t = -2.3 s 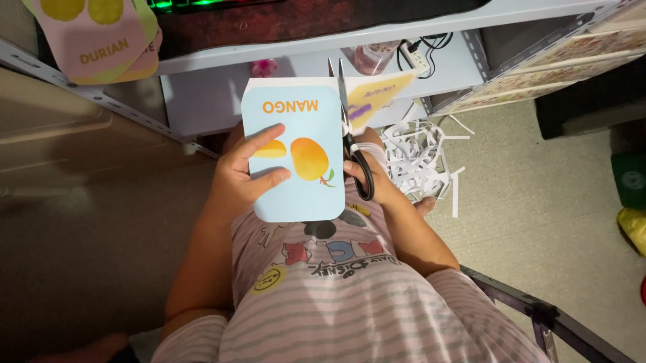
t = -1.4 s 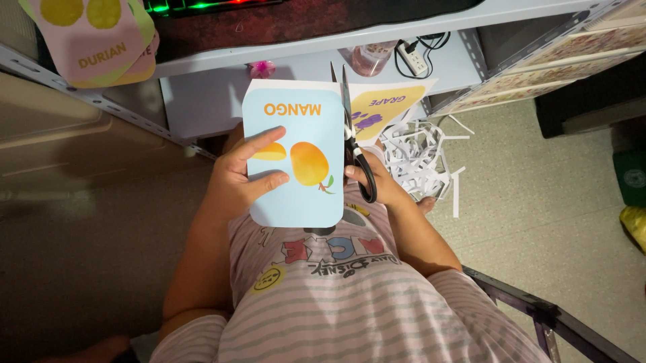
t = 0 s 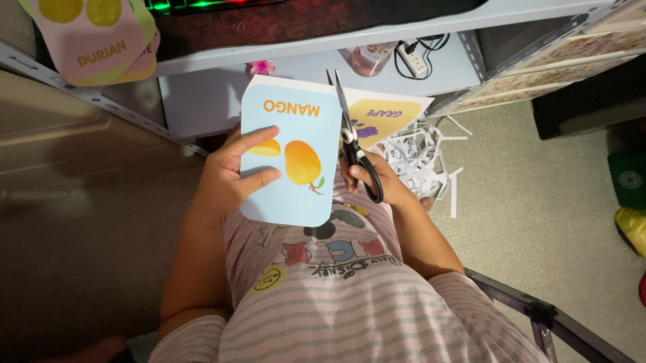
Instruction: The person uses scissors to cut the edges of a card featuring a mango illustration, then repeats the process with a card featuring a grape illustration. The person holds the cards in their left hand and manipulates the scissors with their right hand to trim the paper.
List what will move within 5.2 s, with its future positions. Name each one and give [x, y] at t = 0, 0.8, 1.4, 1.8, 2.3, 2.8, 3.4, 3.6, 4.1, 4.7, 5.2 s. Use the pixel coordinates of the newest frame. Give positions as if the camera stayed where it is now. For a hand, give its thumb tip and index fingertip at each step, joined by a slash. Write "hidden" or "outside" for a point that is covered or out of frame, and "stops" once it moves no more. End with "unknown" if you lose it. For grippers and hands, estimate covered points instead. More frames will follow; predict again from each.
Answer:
blue mango card: [290, 152] [285, 149] [274, 141] [284, 126] [298, 119] [280, 110] [284, 116] [284, 114] [277, 111] [269, 109] [257, 112]
yellow grape card: [378, 123] [371, 124] [363, 128] [361, 126] [367, 112] [376, 129] [381, 138] [381, 136] [375, 142] [371, 147] [335, 144]
left hand: [279, 177]/[274, 133] [272, 171]/[265, 127] [253, 159]/[244, 117] [245, 134]/[227, 104] [285, 161]/[233, 130] [280, 162]/[256, 138] [276, 169]/[256, 144] [273, 170]/[252, 146] [267, 164]/[245, 139] [258, 160]/[236, 133] [243, 156]/[225, 124]
right hand: [348, 168]/[345, 175] [350, 168]/[347, 177] [348, 169]/[346, 179] [344, 167]/[340, 178] [343, 163]/[333, 177] [348, 169]/[335, 176] [358, 167]/[341, 176] [358, 166]/[342, 173] [358, 168]/[344, 181] [359, 169]/[344, 181] [357, 180]/[344, 188]

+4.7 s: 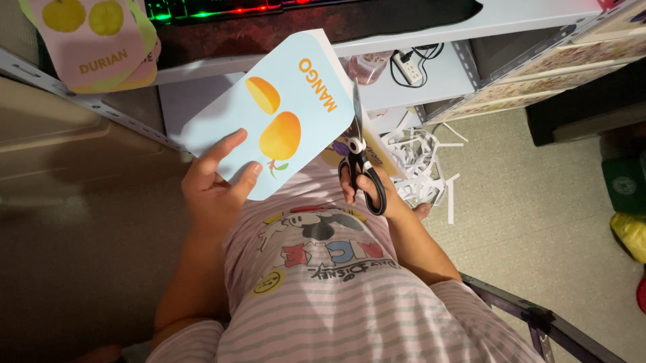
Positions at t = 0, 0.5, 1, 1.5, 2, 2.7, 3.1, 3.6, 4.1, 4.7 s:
blue mango card: [270, 116] [258, 118] [250, 119] [248, 120] [248, 122] [260, 129] [269, 138] [269, 139] [275, 148] [282, 136]
black-handled scissors: [357, 146] [354, 152] [351, 157] [349, 158] [349, 160] [350, 158] [356, 159] [357, 161] [359, 155] [353, 153]
yellow grape card: [369, 152] [335, 150] [328, 151] [326, 153] [326, 154] hidden hidden hidden hidden hidden
left hand: [258, 166]/[238, 139] [244, 161]/[226, 130] [231, 158]/[217, 125] [228, 159]/[216, 125] [227, 160]/[215, 125] [234, 170]/[229, 138] [242, 175]/[237, 144] [241, 175]/[238, 143] [245, 183]/[241, 154] [252, 164]/[225, 123]
right hand: [358, 174]/[343, 186] [356, 185]/[344, 193] [353, 189]/[343, 197] [352, 190]/[344, 201] [350, 191]/[352, 206] [346, 187]/[348, 202] [347, 183]/[345, 199] [346, 183]/[349, 200] [351, 181]/[349, 198] [343, 178]/[342, 196]

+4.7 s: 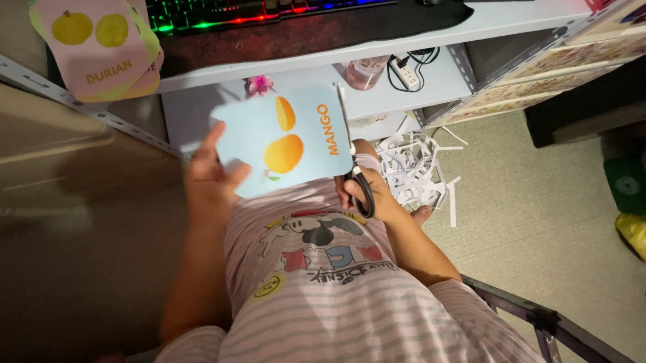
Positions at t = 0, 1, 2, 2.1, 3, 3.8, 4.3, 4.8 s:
blue mango card: [283, 140] [268, 120] [275, 129] [276, 129] [286, 135] [265, 130] [269, 134] [272, 134]
black-handled scissors: [352, 156] [338, 162] [362, 157] [362, 158] [372, 163] [347, 169] [348, 167] [349, 164]
left hand: [253, 169]/[227, 129] [278, 153]/[198, 135] [284, 176]/[262, 158] [285, 177]/[263, 159] [302, 185]/[279, 167] [307, 182]/[283, 162] [310, 185]/[286, 164] [312, 185]/[287, 162]
right hand: [342, 180]/[342, 198] [326, 189]/[329, 201] [351, 189]/[334, 194] [350, 190]/[334, 195] [358, 201]/[332, 170] [326, 201]/[317, 201] [329, 194]/[321, 203] [331, 189]/[322, 207]

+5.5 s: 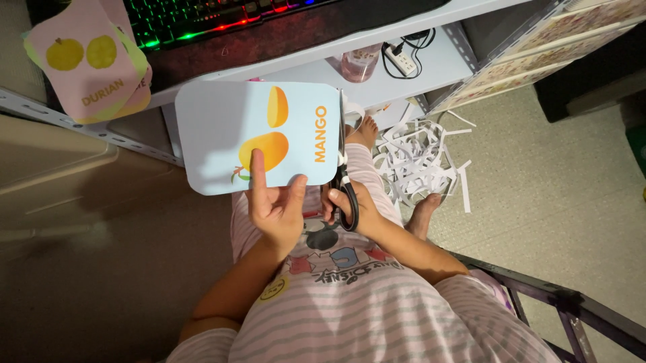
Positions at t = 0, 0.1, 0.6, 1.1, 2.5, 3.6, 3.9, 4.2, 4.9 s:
blue mango card: [258, 135] [264, 135] [272, 135] [265, 127] [271, 138] [266, 134] [260, 129] [252, 120] [244, 115]
black-handled scissors: [342, 160] [346, 160] [358, 153] [357, 157] [359, 155] [356, 156] [354, 159] [351, 162] [348, 165]
left hand: [307, 184]/[277, 162] [305, 183]/[274, 162] [301, 185]/[268, 165] [294, 180]/[259, 158] [303, 188]/[265, 162] [295, 184]/[259, 159] [286, 182]/[253, 159] [278, 175]/[242, 149] [267, 168]/[233, 142]
right hand: [328, 188]/[325, 207] [331, 189]/[326, 202] [343, 185]/[335, 194] [348, 189]/[338, 187] [345, 187]/[335, 194] [348, 187]/[339, 194] [346, 191]/[340, 200] [346, 194]/[340, 205] [343, 195]/[341, 210]

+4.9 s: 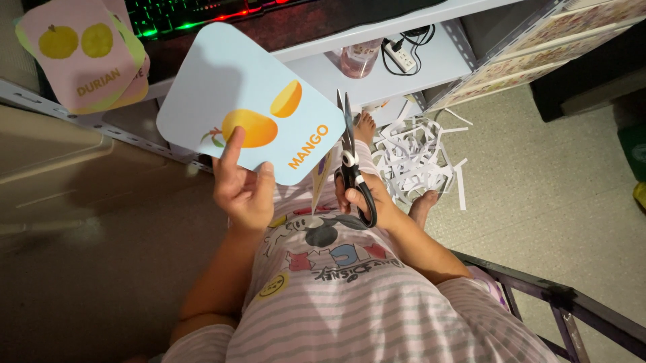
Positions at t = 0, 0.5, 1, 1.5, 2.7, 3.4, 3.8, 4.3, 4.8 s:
blue mango card: [247, 106] [235, 91] [110, 35] [83, 53] stops
black-handled scissors: [349, 159] [350, 158] [365, 151] [379, 146] [376, 143] [464, 124] [359, 194] [354, 174] [354, 176]
yellow grape card: [322, 173] [322, 173] [322, 173] [322, 173] hidden [284, 104] [232, 65] [230, 94] [226, 91]
left hand: [268, 161]/[234, 134] [252, 141]/[230, 113] [92, 51]/[51, 17] [226, 116]/[214, 104] [344, 137]/[343, 116] [264, 99]/[228, 60] [238, 104]/[202, 81] [261, 134]/[221, 107] [260, 133]/[210, 103]
right hand: [344, 190]/[342, 204] [345, 183]/[348, 199] [356, 173]/[358, 195] [371, 145]/[379, 150] [348, 146]/[365, 137] [412, 136]/[418, 126] [352, 222]/[349, 204] [342, 210]/[339, 201] [346, 210]/[345, 211]

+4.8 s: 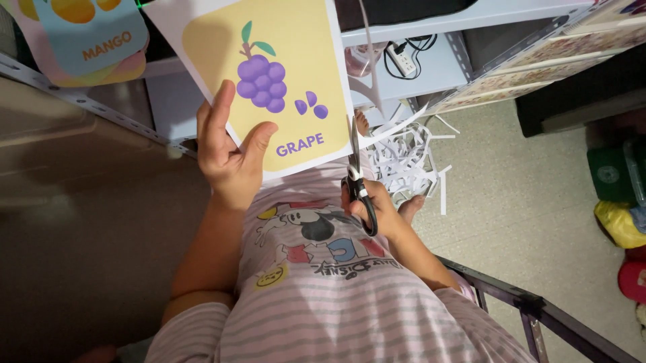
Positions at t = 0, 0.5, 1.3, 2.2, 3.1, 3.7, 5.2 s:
black-handled scissors: [356, 174] [353, 173] [358, 176] [359, 176] [369, 176] [373, 178] [384, 181]
yellow grape card: [266, 81] [266, 80] [276, 84] [285, 89] [309, 111] [319, 120] [335, 144]
left hand: [271, 123]/[226, 88] [271, 121]/[228, 85] [279, 124]/[240, 90] [284, 130]/[248, 94] [301, 146]/[273, 109] [308, 153]/[283, 116] [320, 171]/[302, 132]
right hand: [347, 207]/[344, 208] [347, 204]/[347, 211] [354, 210]/[347, 211] [350, 203]/[349, 212] [345, 197]/[348, 208] [346, 196]/[346, 207] [358, 187]/[355, 188]

